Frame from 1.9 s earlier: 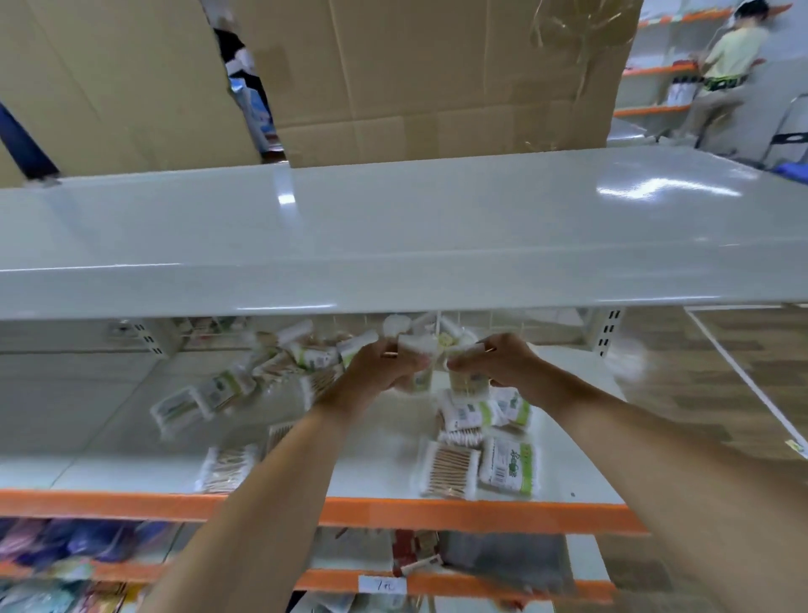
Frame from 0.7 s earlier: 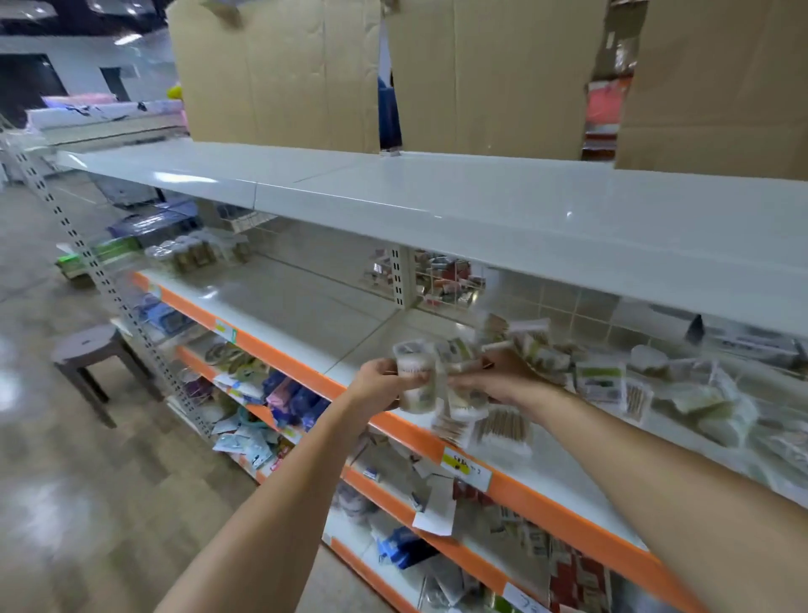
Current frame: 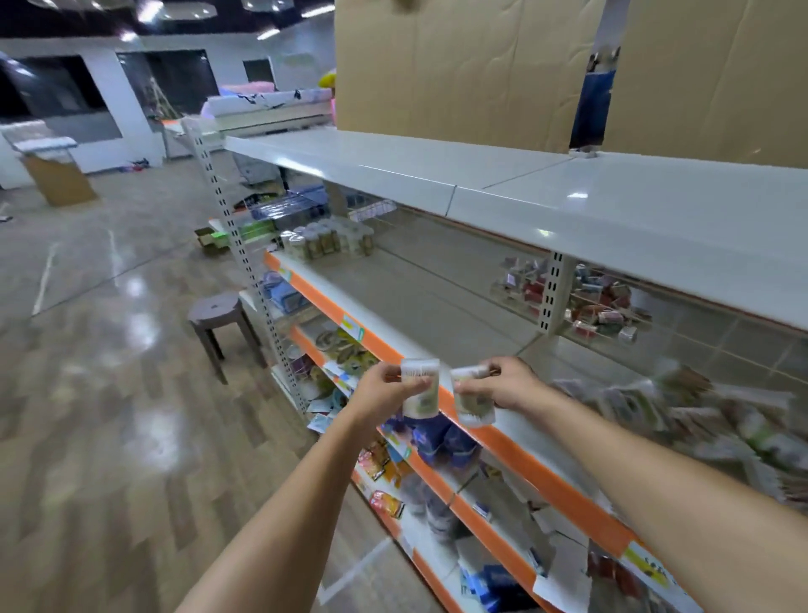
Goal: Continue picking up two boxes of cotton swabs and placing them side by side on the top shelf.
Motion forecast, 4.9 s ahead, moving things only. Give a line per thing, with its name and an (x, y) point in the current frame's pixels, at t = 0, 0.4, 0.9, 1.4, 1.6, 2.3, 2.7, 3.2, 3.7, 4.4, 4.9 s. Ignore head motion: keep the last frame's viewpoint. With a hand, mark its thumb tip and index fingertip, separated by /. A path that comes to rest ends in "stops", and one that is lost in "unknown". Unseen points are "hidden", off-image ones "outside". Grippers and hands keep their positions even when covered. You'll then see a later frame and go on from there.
clear cotton swab box with white lid: (420, 388) (363, 350) (323, 310) (294, 285) (291, 276) (314, 257) (328, 250) (332, 245) (338, 244) (332, 240) (329, 241)
clear cotton swab box with white lid: (473, 396) (409, 352) (360, 309) (329, 290) (324, 283) (344, 261) (352, 264) (350, 258) stops
left hand: (428, 381)/(416, 376) (366, 340)/(357, 337) (325, 297)/(315, 299) (293, 275)/(287, 275) (289, 268)/(282, 265) (309, 253)/(312, 248) (322, 246)/(326, 235) (326, 240)/(332, 228) (329, 240)/(336, 227) (324, 235)/(333, 226) (339, 245)/(350, 242)
right hand: (451, 389)/(472, 386) (385, 343)/(404, 345) (336, 298)/(353, 301) (303, 276)/(320, 280) (297, 268)/(317, 270) (320, 250)/(331, 249) (331, 251)/(346, 246) (330, 248)/(344, 241) (330, 246)/(344, 242) (326, 246)/(337, 240) (345, 267)/(370, 263)

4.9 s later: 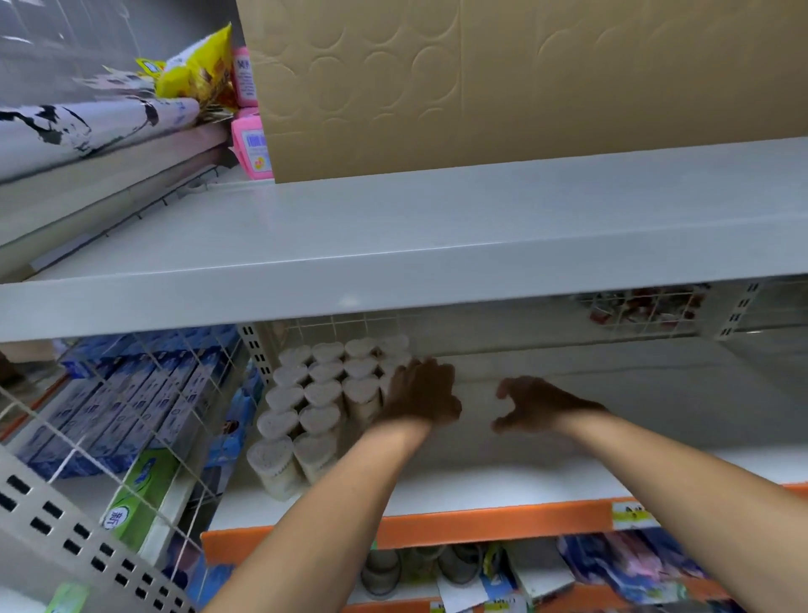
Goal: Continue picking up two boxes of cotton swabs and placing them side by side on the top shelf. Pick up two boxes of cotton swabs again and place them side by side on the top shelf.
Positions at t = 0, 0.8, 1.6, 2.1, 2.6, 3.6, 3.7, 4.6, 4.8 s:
left hand: (455, 394)/(447, 375) (641, 436)/(630, 413) outside outside outside outside outside outside outside
right hand: (490, 423)/(496, 388) (714, 468)/(714, 445) outside outside outside outside outside outside outside

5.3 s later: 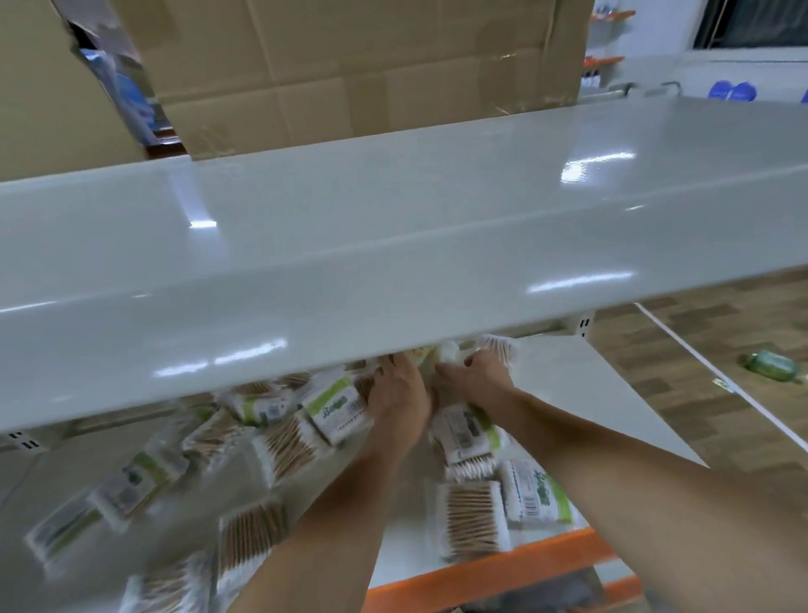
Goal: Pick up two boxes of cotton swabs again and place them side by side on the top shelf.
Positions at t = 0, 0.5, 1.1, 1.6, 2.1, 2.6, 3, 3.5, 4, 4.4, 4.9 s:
clear cotton swab box with white lid: (418, 358) (421, 354) (404, 361) (399, 364) (379, 384) (319, 408) (252, 457) (88, 557) outside outside outside
clear cotton swab box with white lid: (446, 356) (446, 354) (448, 372) (449, 369) (436, 360) (381, 382) (317, 428) (183, 495) outside outside outside
left hand: (424, 380)/(396, 345) (411, 377)/(393, 343) (417, 386)/(391, 355) (411, 359)/(403, 357) (387, 386)/(375, 366) (325, 424)/(319, 401) (260, 466)/(249, 452) (87, 580)/(65, 560) outside outside outside
right hand: (439, 364)/(459, 368) (435, 366)/(460, 371) (435, 398)/(454, 356) (426, 383)/(446, 364) (413, 371)/(445, 345) (351, 398)/(382, 358) (303, 458)/(319, 405) (142, 545)/(159, 452) outside outside outside

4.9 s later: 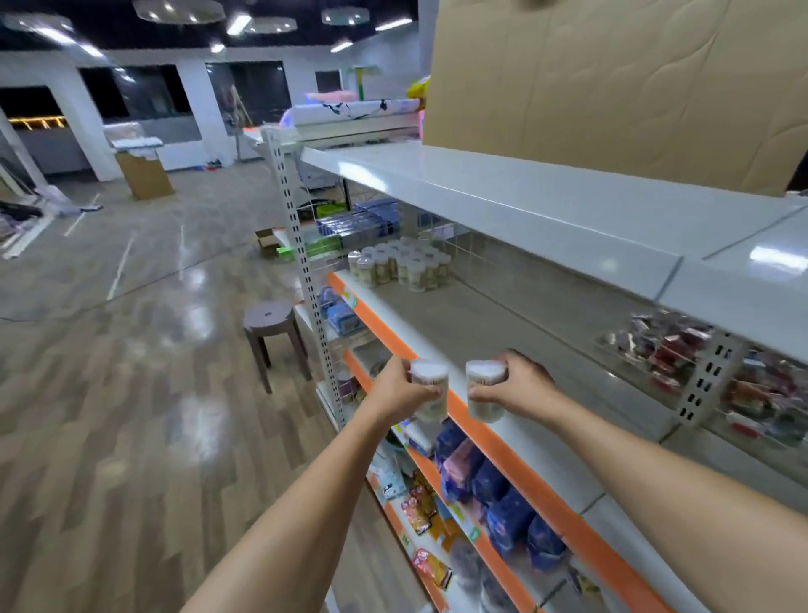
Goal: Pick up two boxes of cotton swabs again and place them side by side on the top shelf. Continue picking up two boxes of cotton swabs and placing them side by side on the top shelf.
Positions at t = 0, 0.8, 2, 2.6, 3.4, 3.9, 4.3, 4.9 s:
clear cotton swab box with white lid: (429, 391) (380, 324) (385, 284) (395, 274) (398, 276) (395, 273) stops
clear cotton swab box with white lid: (486, 389) (415, 323) (402, 288) stops
left hand: (439, 392)/(425, 375) (382, 317)/(369, 307) (378, 276)/(381, 255) (385, 265)/(389, 252) (389, 269)/(394, 254) (383, 276)/(389, 262) (396, 286)/(408, 281) (423, 328)/(441, 322)
right hand: (468, 391)/(490, 373) (399, 323)/(420, 307) (388, 284)/(411, 273) (392, 279)/(414, 275) (388, 283)/(403, 278) (388, 286)/(408, 286) (410, 307)/(431, 303) (426, 335)/(455, 340)

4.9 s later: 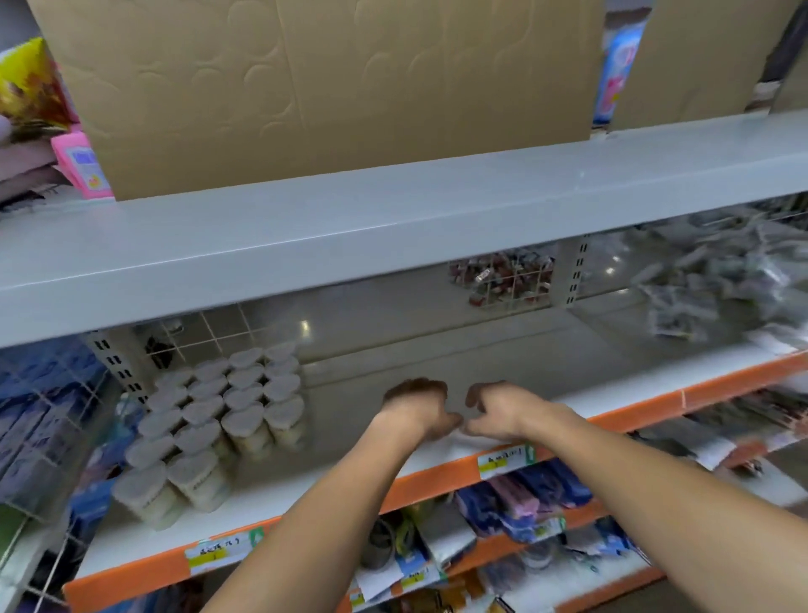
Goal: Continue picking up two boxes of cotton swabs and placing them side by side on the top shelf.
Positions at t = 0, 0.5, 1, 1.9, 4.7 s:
left hand: (463, 416)/(442, 396) (561, 405)/(542, 386) (708, 415)/(679, 395) outside/(802, 331) (741, 259)/(731, 272)
right hand: (460, 422)/(467, 397) (566, 409)/(574, 395) (732, 425)/(731, 411) outside (766, 247)/(764, 240)

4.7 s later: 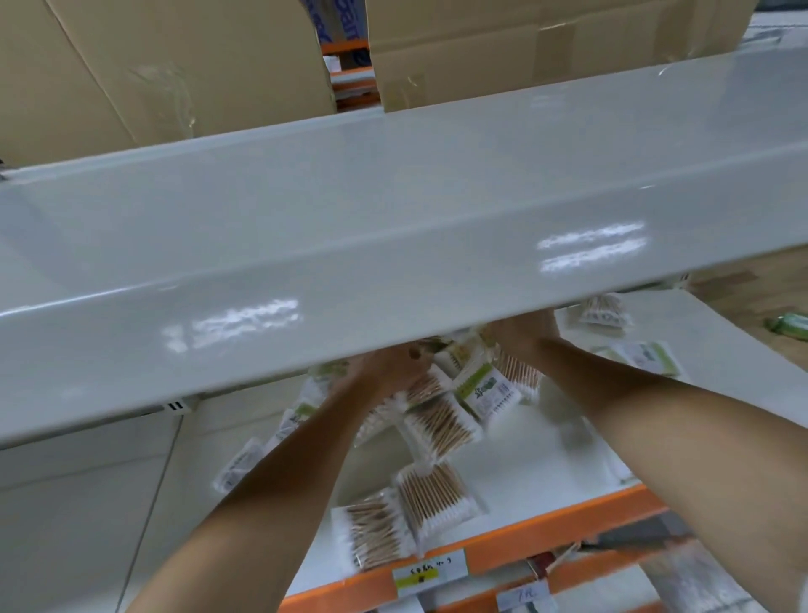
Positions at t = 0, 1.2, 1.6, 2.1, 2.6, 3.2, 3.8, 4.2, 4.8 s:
clear cotton swab box with white lid: hidden (416, 361) (399, 379) (403, 385) (407, 386) (404, 387) (374, 397) (298, 432) (6, 603)
clear cotton swab box with white lid: hidden (494, 344) (472, 363) (469, 364) (478, 362) (498, 346) (435, 376) (358, 397) (104, 533)
left hand: (427, 351)/(418, 368) (404, 334)/(407, 334) (383, 363)/(389, 356) (407, 372)/(402, 357) (408, 380)/(397, 362) (407, 379)/(397, 360) (381, 393)/(371, 376) (303, 425)/(272, 403) (13, 591)/outside
right hand: (492, 323)/(498, 308) (498, 326)/(510, 299) (458, 370)/(459, 334) (455, 386)/(473, 344) (473, 370)/(466, 354) (489, 351)/(481, 324) (425, 379)/(431, 363) (347, 408)/(352, 394) (82, 559)/(101, 524)

